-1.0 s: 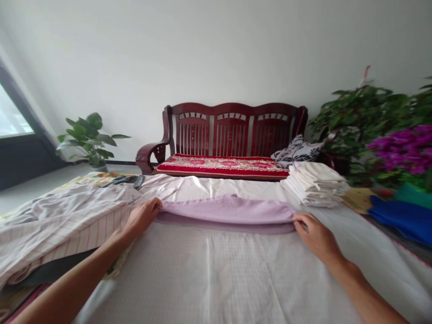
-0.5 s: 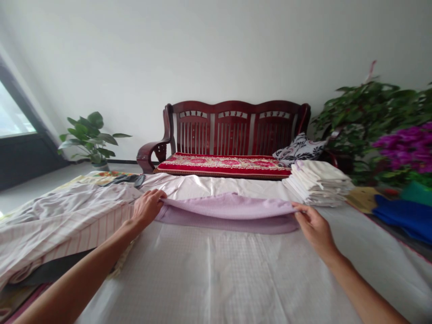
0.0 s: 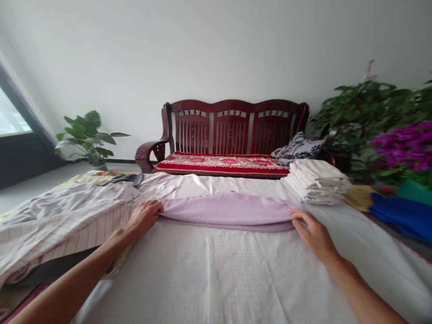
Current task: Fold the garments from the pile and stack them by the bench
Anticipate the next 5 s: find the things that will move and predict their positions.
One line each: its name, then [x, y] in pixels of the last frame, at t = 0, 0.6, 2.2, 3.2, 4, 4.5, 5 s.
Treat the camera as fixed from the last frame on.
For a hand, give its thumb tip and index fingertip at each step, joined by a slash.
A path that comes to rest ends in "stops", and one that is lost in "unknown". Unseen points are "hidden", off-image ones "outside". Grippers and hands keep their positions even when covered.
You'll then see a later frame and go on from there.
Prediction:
left hand: [156, 214]/[161, 213] [148, 216]/[157, 219] [231, 188]/[228, 191] [240, 217]/[242, 203] [162, 203]/[160, 196] [160, 205]/[161, 198] [180, 211]/[182, 211]
right hand: [294, 219]/[292, 217] [300, 227]/[296, 227] [264, 215]/[261, 204] [264, 209]/[265, 200] [266, 209]/[265, 200] [266, 209]/[266, 201] [272, 210]/[268, 210]

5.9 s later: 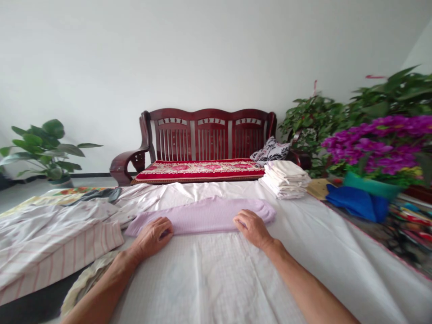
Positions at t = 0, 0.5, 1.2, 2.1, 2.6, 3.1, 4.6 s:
left hand: [171, 231]/[171, 236] [160, 218]/[158, 227] [145, 220]/[139, 215] [140, 226]/[145, 224] [134, 196]/[134, 198] [153, 205]/[155, 203] [218, 267]/[225, 257]
right hand: [236, 219]/[235, 222] [260, 211]/[257, 204] [266, 207]/[268, 202] [270, 212]/[263, 211] [272, 185]/[265, 185] [257, 193]/[254, 194] [231, 241]/[225, 245]

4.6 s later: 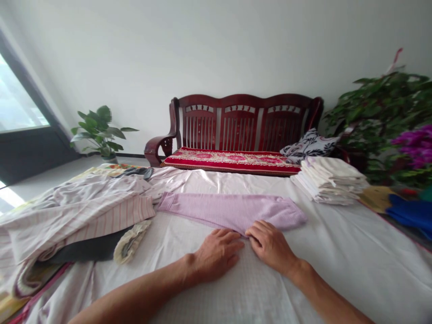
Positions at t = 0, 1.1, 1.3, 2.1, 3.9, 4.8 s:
left hand: [239, 257]/[247, 250] [165, 197]/[169, 191] [164, 197]/[168, 192] [230, 211]/[229, 200] [171, 185]/[169, 184] [175, 201]/[184, 205]
right hand: [254, 236]/[248, 238] [256, 237]/[240, 234] [254, 236]/[241, 235] [243, 215]/[241, 203] [298, 192]/[299, 190] [306, 208]/[293, 207]

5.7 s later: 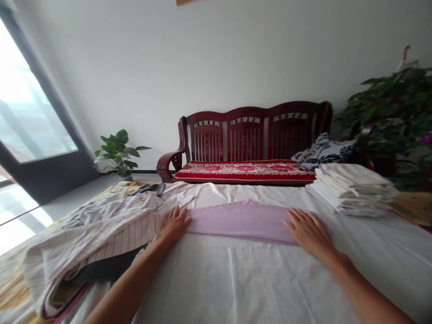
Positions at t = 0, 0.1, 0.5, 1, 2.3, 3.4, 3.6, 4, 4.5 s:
lilac ribbed pants: [243, 221] [243, 221] [244, 222] [241, 221] [265, 222] [265, 220] [268, 221] stops
left hand: [189, 218]/[187, 208] [183, 216]/[182, 207] [180, 215]/[177, 210] [181, 216]/[178, 210] [220, 220]/[222, 212] [237, 239]/[245, 223] [239, 242]/[250, 227] stops

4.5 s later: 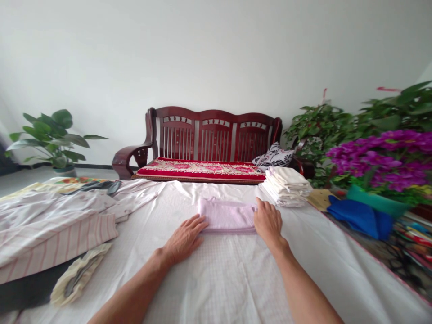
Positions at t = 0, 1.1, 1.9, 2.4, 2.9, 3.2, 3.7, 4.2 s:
lilac ribbed pants: [229, 217] [230, 218] [204, 207] [196, 214] stops
left hand: [200, 238]/[210, 225] [206, 207]/[202, 212] [178, 199]/[176, 202] [156, 230]/[155, 220] [159, 228]/[166, 223] [165, 228]/[167, 221] [160, 226]/[166, 219] [154, 232]/[163, 223]
right hand: [257, 210]/[255, 199] [253, 211]/[264, 212] [230, 202]/[236, 200] [198, 222]/[197, 220] [186, 223]/[187, 223] [185, 218]/[186, 222] [186, 218]/[186, 220] [208, 217]/[201, 216]

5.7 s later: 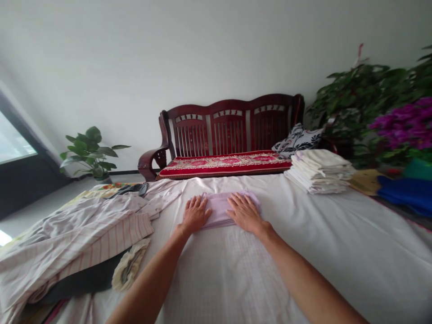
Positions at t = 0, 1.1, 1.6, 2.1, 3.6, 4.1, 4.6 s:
lilac ribbed pants: [221, 208] [222, 208] [234, 204] [237, 206] [237, 200] stops
left hand: [210, 208]/[207, 198] [196, 201]/[196, 204] [221, 190]/[218, 185] [229, 191]/[230, 186] [239, 201]/[238, 193] [228, 198]/[220, 187] [231, 199]/[227, 200]
right hand: [227, 210]/[226, 198] [217, 216]/[216, 202] [224, 204]/[218, 203] [233, 199]/[231, 195] [243, 201]/[241, 191] [246, 200]/[244, 190] [252, 197]/[255, 195]

